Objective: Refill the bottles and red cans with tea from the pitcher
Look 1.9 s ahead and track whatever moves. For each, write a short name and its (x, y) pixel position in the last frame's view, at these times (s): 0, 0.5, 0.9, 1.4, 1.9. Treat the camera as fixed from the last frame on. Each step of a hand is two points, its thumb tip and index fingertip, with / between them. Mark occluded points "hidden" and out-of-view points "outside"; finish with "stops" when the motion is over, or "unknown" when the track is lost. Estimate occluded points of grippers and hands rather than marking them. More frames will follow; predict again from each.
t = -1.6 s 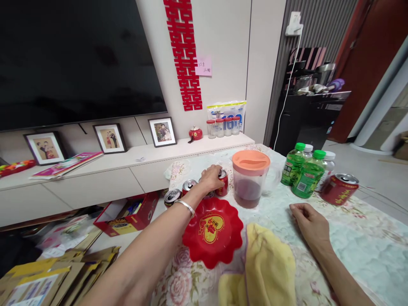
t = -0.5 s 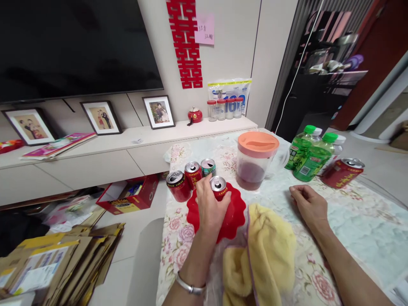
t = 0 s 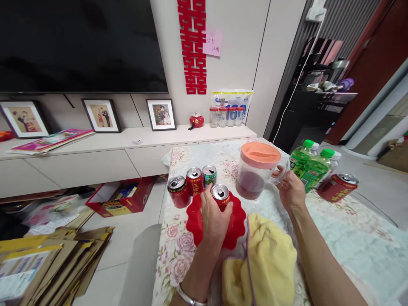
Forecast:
clear pitcher with orange lid: (256, 171) (257, 170) (272, 175) (265, 181) (261, 182)
right hand: (288, 169)/(279, 170) (289, 155)/(288, 166) (303, 154)/(308, 163) (292, 156)/(300, 167) (286, 159)/(289, 163)

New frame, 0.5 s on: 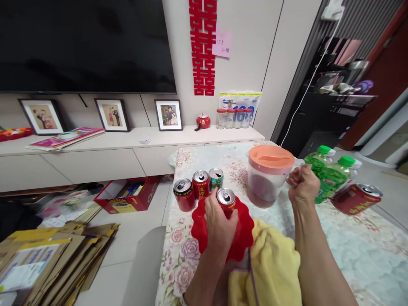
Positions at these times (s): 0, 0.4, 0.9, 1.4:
clear pitcher with orange lid: (267, 177) (285, 184) (278, 190) (274, 191)
right hand: (304, 162)/(301, 174) (321, 163)/(326, 172) (310, 165)/(317, 176) (302, 167)/(305, 172)

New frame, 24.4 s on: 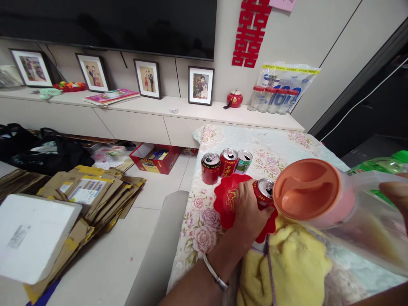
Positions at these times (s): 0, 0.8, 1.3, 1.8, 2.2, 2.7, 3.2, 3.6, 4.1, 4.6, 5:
red drink can: (264, 194) (262, 194) (262, 195) (260, 193) (260, 194) (259, 194) (258, 197) (256, 201) (265, 214) (274, 223) (272, 221)
clear pitcher with orange lid: hidden hidden (366, 190) (335, 177) (321, 178) (326, 183) (330, 185) stops
yellow towel: (290, 267) (290, 267) (290, 267) (290, 267) (290, 267) (290, 267) (290, 267) (288, 282) (310, 272) (320, 294) (317, 299)
left hand: (273, 205)/(259, 184) (272, 205)/(258, 184) (266, 206)/(257, 183) (262, 204)/(253, 181) (263, 205)/(253, 182) (263, 205)/(255, 183) (262, 209)/(253, 186) (261, 212)/(252, 188) (282, 224)/(259, 196) (286, 232)/(270, 203) (279, 226)/(271, 205)

